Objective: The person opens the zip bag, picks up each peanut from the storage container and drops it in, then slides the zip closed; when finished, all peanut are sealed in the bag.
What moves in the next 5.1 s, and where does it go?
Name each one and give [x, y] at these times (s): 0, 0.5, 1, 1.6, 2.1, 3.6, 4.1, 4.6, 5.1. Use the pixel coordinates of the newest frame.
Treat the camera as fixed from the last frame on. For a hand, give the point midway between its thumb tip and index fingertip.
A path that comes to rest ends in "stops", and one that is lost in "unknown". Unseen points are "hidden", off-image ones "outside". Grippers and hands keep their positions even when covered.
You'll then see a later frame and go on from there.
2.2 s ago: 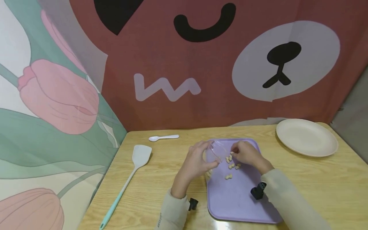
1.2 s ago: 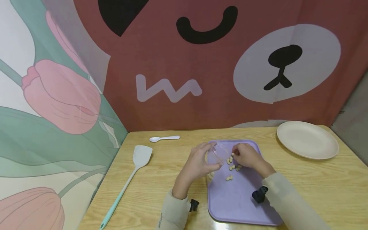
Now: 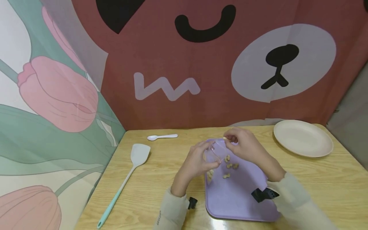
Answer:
peanut in shell: [225, 138] [219, 140] [213, 147] hidden hidden hidden hidden hidden hidden
right hand: [227, 140] [221, 142] [214, 148] [213, 149] [224, 143] [236, 168] [236, 170] [236, 169] [238, 164]

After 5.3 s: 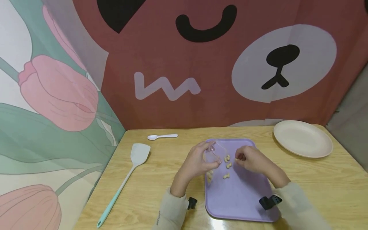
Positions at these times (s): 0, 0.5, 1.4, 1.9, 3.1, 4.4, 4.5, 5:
peanut in shell: [236, 160] [235, 155] [227, 143] [214, 147] hidden hidden hidden hidden
left hand: [220, 152] [220, 152] [221, 153] [223, 155] [220, 153] [217, 151] [217, 150] [213, 146]
right hand: [238, 162] [235, 157] [227, 146] [216, 149] [228, 145] [227, 178] stops

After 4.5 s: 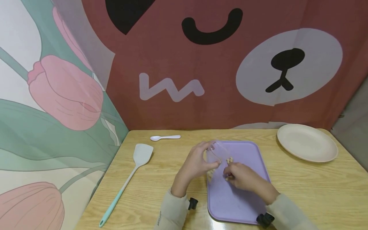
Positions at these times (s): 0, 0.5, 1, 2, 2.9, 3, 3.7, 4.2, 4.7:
clear zip bag: [214, 157] [212, 154] [207, 150] stops
peanut in shell: [227, 179] [227, 179] [227, 179] [228, 163] [217, 136] [214, 136] hidden hidden hidden
left hand: [220, 151] [217, 147] [211, 141] [212, 141] [214, 142] stops
right hand: [230, 180] [230, 181] [230, 181] [232, 168] [219, 139] [215, 139] [207, 141] [207, 141] [224, 133]

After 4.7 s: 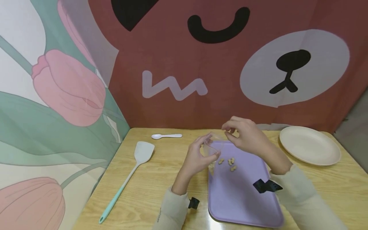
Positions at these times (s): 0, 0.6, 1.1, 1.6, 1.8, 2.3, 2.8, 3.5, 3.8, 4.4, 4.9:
peanut in shell: [233, 169] [233, 169] [233, 169] [232, 169] [231, 168] [230, 168] [231, 166] [234, 154] [236, 147] [227, 141] [217, 140]
right hand: [227, 133] [240, 144] [235, 161] [234, 169] [234, 170] [233, 170] [233, 166] [235, 156] [237, 151] [228, 143] [219, 142]

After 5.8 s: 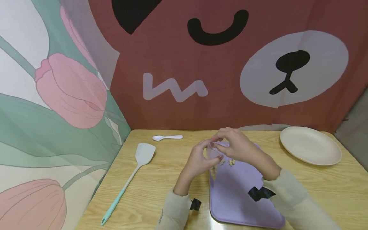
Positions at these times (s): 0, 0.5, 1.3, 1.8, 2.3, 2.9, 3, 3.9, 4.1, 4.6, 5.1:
peanut in shell: [233, 162] [233, 162] [233, 162] [233, 162] [234, 162] [234, 162] [234, 162] [235, 158] [235, 155] [234, 145] [231, 139]
right hand: [214, 145] [218, 144] [235, 154] [235, 160] [235, 163] [235, 164] [235, 164] [236, 160] [236, 156] [234, 148] [231, 141]

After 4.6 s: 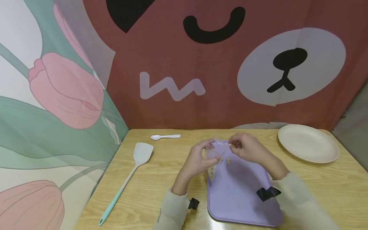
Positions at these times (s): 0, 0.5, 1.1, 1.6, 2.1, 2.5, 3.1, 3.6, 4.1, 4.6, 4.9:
peanut in shell: [231, 144] [227, 138] [216, 139] [211, 145] hidden hidden hidden hidden hidden hidden hidden
right hand: [232, 147] [229, 139] [218, 141] [213, 146] [213, 145] [221, 140] [228, 143] [230, 153] [228, 161] stops

